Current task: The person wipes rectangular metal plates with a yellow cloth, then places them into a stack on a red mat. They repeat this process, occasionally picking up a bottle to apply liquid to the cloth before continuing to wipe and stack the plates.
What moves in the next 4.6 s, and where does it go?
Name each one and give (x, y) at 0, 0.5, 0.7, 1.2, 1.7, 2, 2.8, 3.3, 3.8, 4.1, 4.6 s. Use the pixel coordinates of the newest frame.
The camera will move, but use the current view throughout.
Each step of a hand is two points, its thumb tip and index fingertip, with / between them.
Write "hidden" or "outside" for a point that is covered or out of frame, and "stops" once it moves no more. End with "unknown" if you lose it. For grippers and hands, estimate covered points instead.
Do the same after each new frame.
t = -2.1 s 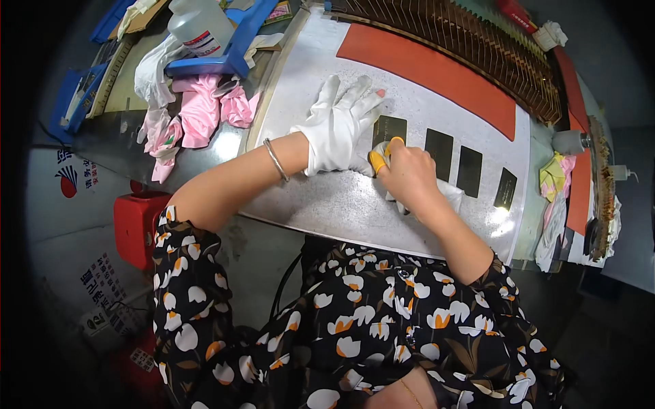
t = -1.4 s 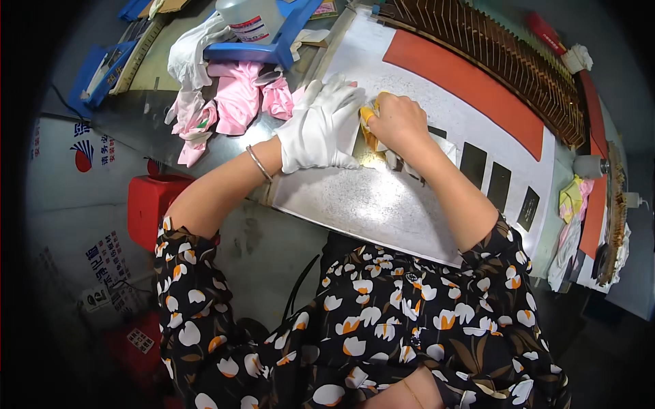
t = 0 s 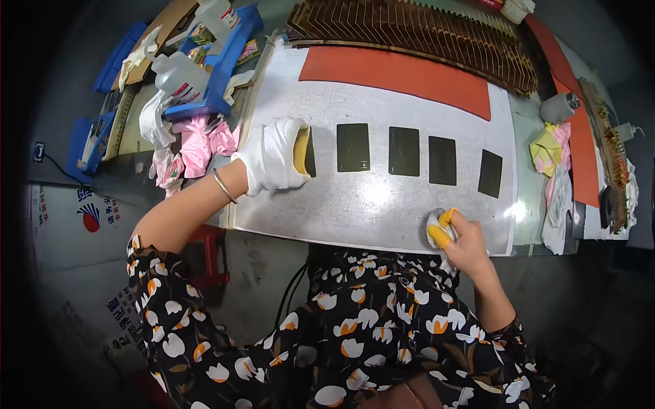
white wiping cloth pad: (438, 231) (483, 241) stops
rectangular metal plate: (304, 151) outside outside hidden hidden hidden hidden hidden hidden hidden hidden
rectangular metal plate: (353, 147) (353, 147) (353, 147) (353, 147) (356, 147) (359, 149) (420, 15) hidden hidden hidden hidden
left hand: (303, 171)/(301, 128) (372, 10)/outside (412, 7)/outside outside (347, 167)/(354, 122) (353, 169)/(355, 124) (429, 18)/outside (420, 177)/(433, 109) (430, 177)/(435, 142) (430, 173)/(429, 132) (436, 170)/(445, 131)
right hand: (432, 229)/(441, 223) (488, 228)/(490, 229) (487, 235)/(488, 238) (491, 237)/(491, 234) (493, 223)/(492, 226) (493, 224)/(491, 227) (488, 241)/(489, 238) (493, 227)/(493, 228) stops

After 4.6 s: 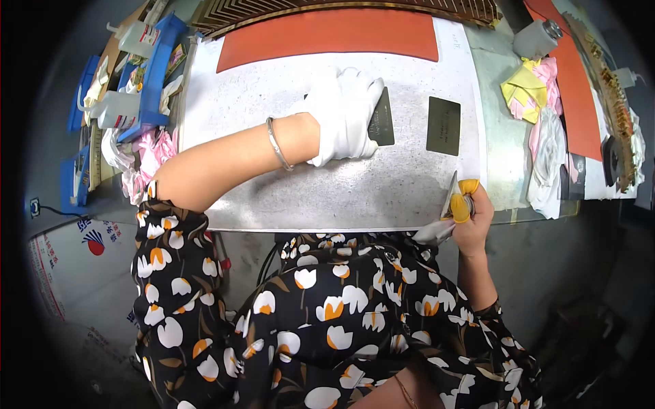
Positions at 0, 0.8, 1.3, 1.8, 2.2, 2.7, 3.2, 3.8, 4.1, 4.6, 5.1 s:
white wiping cloth pad: (446, 213) (448, 214) (446, 213) (447, 214) (448, 212) (448, 214) (449, 213) (445, 215) (448, 214) (447, 210) (474, 207)
rectangular metal plate: (379, 118) (383, 119) (382, 118) (386, 119) (386, 119) (390, 120) (399, 124) outside outside outside hidden
left hand: (371, 133)/(375, 86) (369, 138)/(371, 84) (372, 143)/(389, 82) (379, 136)/(391, 79) (379, 136)/(396, 75) (379, 141)/(402, 81) (383, 139)/(416, 105) outside outside outside (437, 153)/(456, 97)
right hand: (452, 192)/(453, 196) (454, 190)/(454, 194) (454, 191)/(454, 193) (453, 191)/(453, 194) (454, 190)/(454, 193) (454, 191)/(455, 194) (454, 192)/(454, 194) (451, 197)/(453, 199) (452, 200)/(455, 204) (453, 202)/(456, 189) (488, 193)/(485, 186)

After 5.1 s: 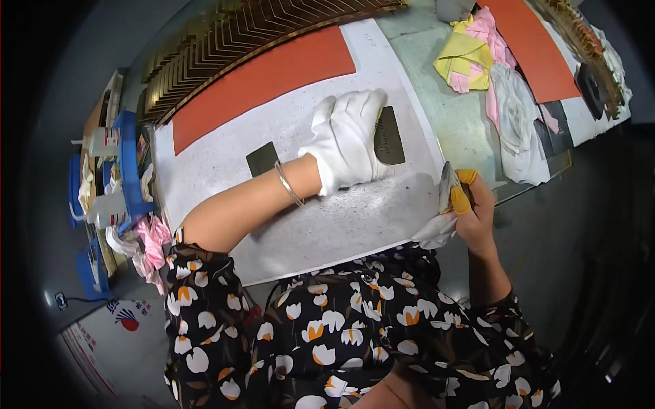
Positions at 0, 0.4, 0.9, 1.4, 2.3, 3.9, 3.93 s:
white wiping cloth pad: (442, 208) (446, 207) (445, 206) (457, 201) (454, 199) (464, 195) (465, 196)
rectangular metal plate: (264, 162) (264, 162) (264, 162) (264, 162) (264, 162) (241, 177) (241, 177)
rectangular metal plate: (387, 136) (389, 137) (396, 145) (192, 19) (217, 10) hidden hidden
left hand: (388, 165)/(387, 101) (387, 163)/(387, 92) (392, 166)/(398, 130) (206, 29)/(182, 4) (223, 24)/outside (248, 201)/(225, 155) (250, 201)/(225, 154)
right hand: (453, 188)/(448, 181) (454, 191)/(451, 183) (456, 186)/(451, 180) (470, 178)/(467, 176) (468, 176)/(469, 169) (478, 171)/(473, 163) (479, 170)/(474, 162)

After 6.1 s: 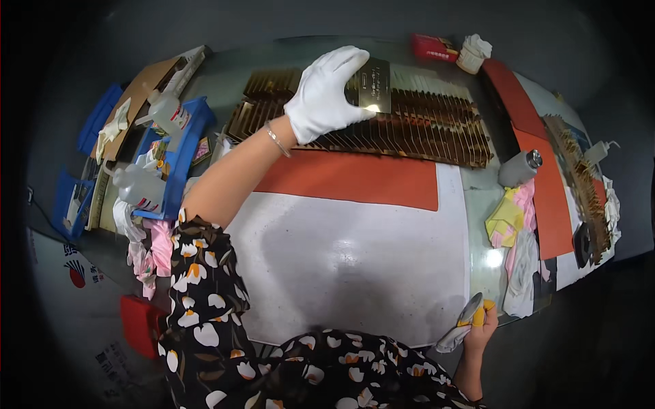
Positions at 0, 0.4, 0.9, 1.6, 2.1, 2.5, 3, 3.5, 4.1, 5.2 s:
white wiping cloth pad: (464, 321) (461, 321) (463, 322) (464, 322) (467, 321) (465, 320) (465, 320) (468, 322) (466, 317) (456, 309)
rectangular metal plate: (375, 86) (378, 127) (364, 78) hidden hidden hidden hidden hidden hidden hidden
gold printed metal plate: hidden hidden hidden hidden hidden (307, 54) (328, 75) (328, 60) (416, 272) (412, 268)
left hand: (363, 111)/(362, 55) (375, 164)/(371, 97) (371, 94)/(361, 59) (308, 101)/(313, 61) (326, 102)/(335, 62) (322, 77)/(324, 43) (330, 96)/(335, 63) (327, 69)/(332, 41) (407, 280)/(433, 249) (343, 293)/(330, 248)
right hand: (478, 308)/(475, 305) (476, 309)/(472, 305) (477, 309)/(473, 307) (478, 309)/(474, 306) (480, 308)/(476, 306) (481, 308)/(477, 306) (480, 308)/(476, 305) (487, 305)/(482, 299) (483, 296)/(474, 293) (470, 290)/(464, 284)

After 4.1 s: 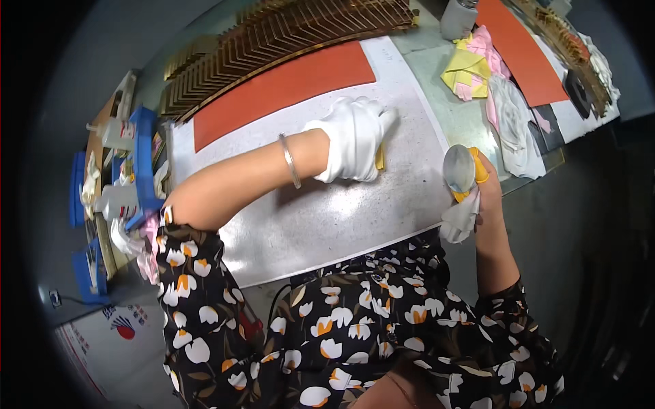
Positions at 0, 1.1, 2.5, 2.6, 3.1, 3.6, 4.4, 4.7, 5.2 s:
white wiping cloth pad: (460, 187) (445, 181) (453, 175) (453, 176) (447, 179) (441, 185) (174, 137) (119, 168) (107, 176)
gold printed metal plate: hidden (296, 180) (252, 210) stops
left hand: (368, 161)/(383, 118) (316, 203)/(282, 163) (224, 182)/(238, 170) (225, 180)/(243, 167) (271, 151)/(283, 149) (351, 114)/(350, 109) (170, 214)/(140, 212) (136, 196)/(114, 201) (136, 191)/(121, 194)
right hand: (470, 156)/(458, 156) (449, 153)/(442, 149) (458, 153)/(450, 145) (458, 153)/(451, 145) (452, 154)/(445, 150) (446, 160)/(440, 155) (152, 121)/(153, 130) (105, 158)/(99, 162) (96, 167)/(87, 173)

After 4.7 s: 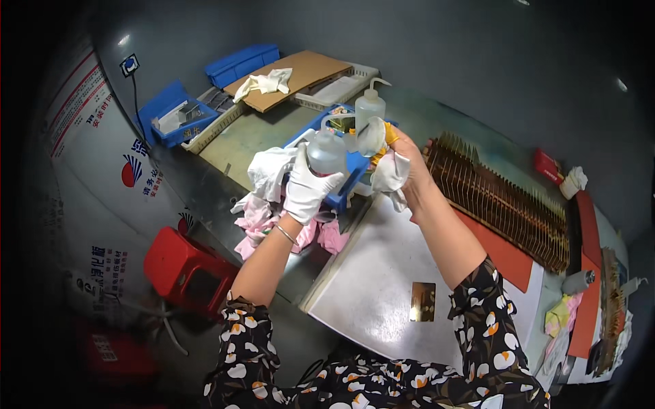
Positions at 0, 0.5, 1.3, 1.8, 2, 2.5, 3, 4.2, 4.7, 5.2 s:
white wiping cloth pad: (381, 155) (372, 145) (402, 152) (544, 378) (536, 370) (540, 379) (501, 325) (484, 344) (481, 316) (460, 306)
clear plastic squeeze bottle: (326, 156) (327, 156) (323, 152) (341, 167) stops
left hand: (342, 178)/(311, 144) (343, 173)/(324, 151) (334, 167)/(316, 147) (537, 325)/(554, 314) (549, 348)/(557, 344) (553, 326)/(563, 308) (476, 336)/(498, 300) (473, 337)/(502, 298) (440, 316)/(458, 273) (439, 315)/(457, 273)
right hand: (382, 131)/(371, 122) (372, 124)/(362, 112) (404, 130)/(393, 124) (554, 356)/(556, 357) (547, 355)/(552, 350) (544, 371)/(547, 372) (502, 313)/(506, 312) (484, 332)/(491, 334) (481, 304)/(486, 307) (458, 289)/(462, 288)

